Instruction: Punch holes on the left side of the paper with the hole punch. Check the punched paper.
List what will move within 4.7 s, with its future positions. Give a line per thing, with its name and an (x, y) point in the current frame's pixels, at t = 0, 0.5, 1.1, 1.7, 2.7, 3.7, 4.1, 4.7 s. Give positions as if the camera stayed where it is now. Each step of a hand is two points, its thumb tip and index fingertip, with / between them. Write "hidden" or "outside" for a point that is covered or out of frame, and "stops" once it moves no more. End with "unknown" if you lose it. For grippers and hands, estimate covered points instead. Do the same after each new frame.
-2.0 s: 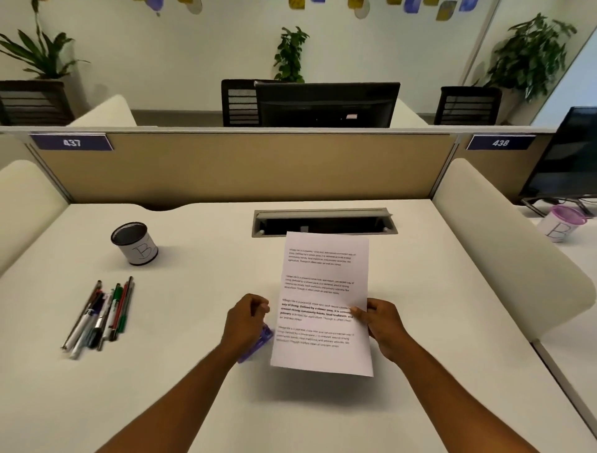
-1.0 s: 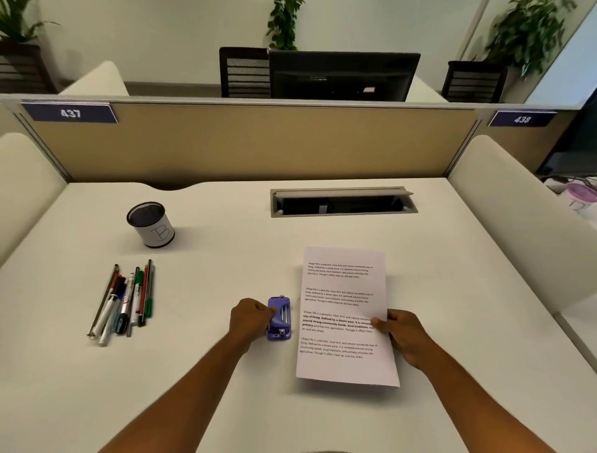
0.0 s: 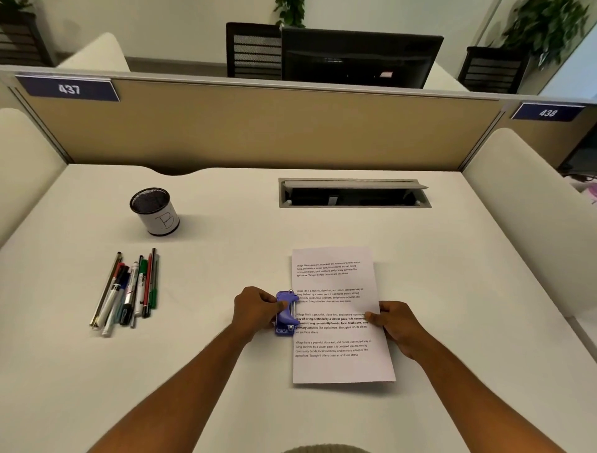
printed white paper: (338, 313) (330, 314) (330, 315) (330, 316) (329, 316) (356, 309) (371, 285) (395, 246)
left hand: (287, 303)/(279, 309) (287, 304)/(278, 309) (284, 306)/(276, 311) (283, 305)/(275, 314) (282, 307)/(273, 316) (280, 286)/(270, 291) (332, 271)/(322, 267) (353, 253)/(358, 253)
right hand: (365, 316)/(362, 311) (358, 318)/(355, 313) (357, 319)/(355, 314) (356, 318)/(355, 313) (356, 319)/(355, 313) (384, 316)/(381, 311) (398, 293)/(397, 284) (427, 254)/(427, 247)

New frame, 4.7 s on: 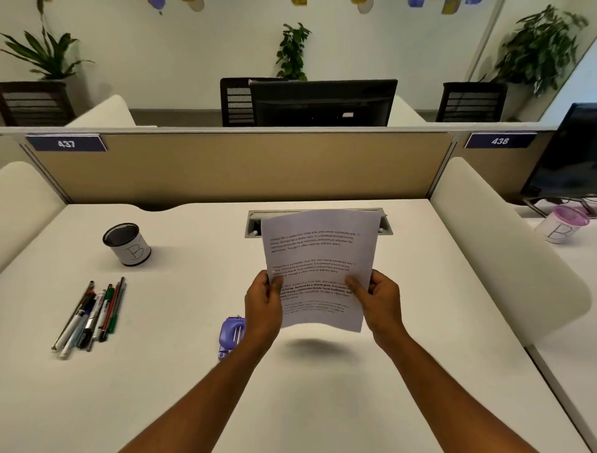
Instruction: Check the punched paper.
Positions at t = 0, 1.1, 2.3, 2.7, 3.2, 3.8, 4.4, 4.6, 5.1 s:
printed white paper: (317, 271) (343, 260) (324, 287) (326, 293) (317, 269) (308, 269) (314, 281) (316, 286) (327, 259)
left hand: (277, 278)/(283, 279) (288, 290)/(268, 282) (275, 292)/(271, 285) (273, 294)/(268, 284) (285, 279)/(281, 267) (271, 264)/(275, 259) (279, 278)/(281, 271) (284, 287)/(273, 271) (278, 281)/(272, 270)
right hand: (347, 278)/(349, 272) (355, 283)/(360, 273) (362, 305)/(371, 295) (367, 302)/(372, 298) (352, 299)/(358, 287) (342, 280)/(344, 268) (336, 282)/(338, 275) (336, 284)/(340, 279) (341, 281)/(350, 265)

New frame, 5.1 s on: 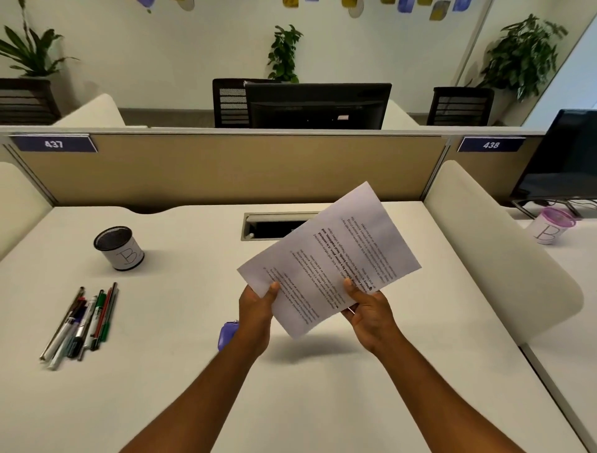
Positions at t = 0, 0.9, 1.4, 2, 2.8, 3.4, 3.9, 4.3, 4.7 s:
printed white paper: (328, 262) (326, 298) (334, 301) (324, 267) (329, 287) (349, 291) (370, 298) (373, 289) (375, 283)
left hand: (279, 285)/(272, 274) (271, 303)/(269, 295) (273, 293)/(249, 281) (287, 286)/(291, 275) (283, 295)/(292, 290) (308, 296)/(312, 297) (339, 296)/(335, 294) (346, 286)/(342, 282) (350, 280)/(344, 278)
right hand: (343, 284)/(351, 268) (362, 307)/(371, 299) (364, 302)/(368, 299) (359, 303)/(362, 292) (353, 303)/(356, 292) (389, 299)/(387, 295) (404, 297)/(407, 290) (414, 288)/(416, 282) (410, 278)/(410, 274)

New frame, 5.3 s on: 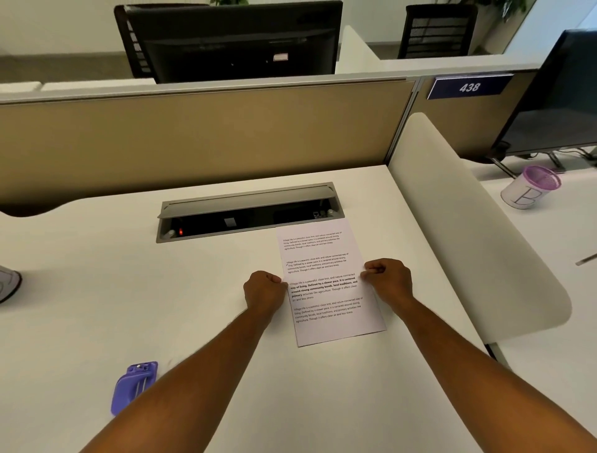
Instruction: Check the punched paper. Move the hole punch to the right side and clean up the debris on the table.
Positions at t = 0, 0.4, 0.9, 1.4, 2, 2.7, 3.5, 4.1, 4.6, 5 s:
purple hole punch: (134, 389) (134, 389) (134, 389) (134, 389) (133, 397) (132, 395) (201, 372) stops
tiny paper scraps: hidden hidden hidden hidden hidden hidden (142, 373) (142, 373) (142, 378) (145, 404)
left hand: (285, 283)/(283, 284) (259, 297)/(258, 298) (161, 356)/(149, 338) (80, 402)/(64, 368) (64, 415)/(55, 373) stops
right hand: (362, 275)/(365, 269) (347, 286)/(353, 278) (287, 336)/(289, 326) (170, 389)/(180, 376) (109, 389)/(144, 370) (98, 396)/(148, 366) (184, 364)/(213, 347) (131, 391)/(140, 374) (150, 398)/(145, 382) (141, 419)/(147, 408)

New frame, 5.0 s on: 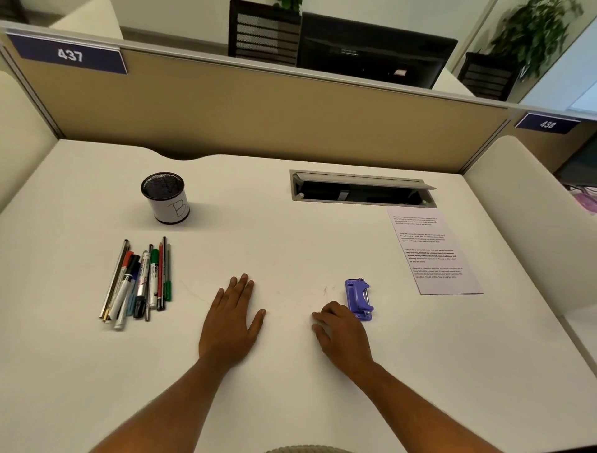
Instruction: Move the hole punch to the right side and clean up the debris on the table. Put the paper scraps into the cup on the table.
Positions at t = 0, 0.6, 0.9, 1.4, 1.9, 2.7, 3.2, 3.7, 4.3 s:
left hand: (259, 310)/(249, 281) (260, 309)/(249, 280) (260, 309)/(249, 280) (259, 310)/(249, 281) (248, 301)/(236, 274) (231, 287)/(215, 258) stops
right hand: (317, 324)/(316, 319) (317, 320)/(318, 325) (320, 326)/(322, 329) (328, 305)/(329, 313) (318, 289)/(315, 298) (218, 216)/(221, 227) (167, 175)/(177, 185) (168, 178)/(171, 183) (162, 178)/(162, 180)

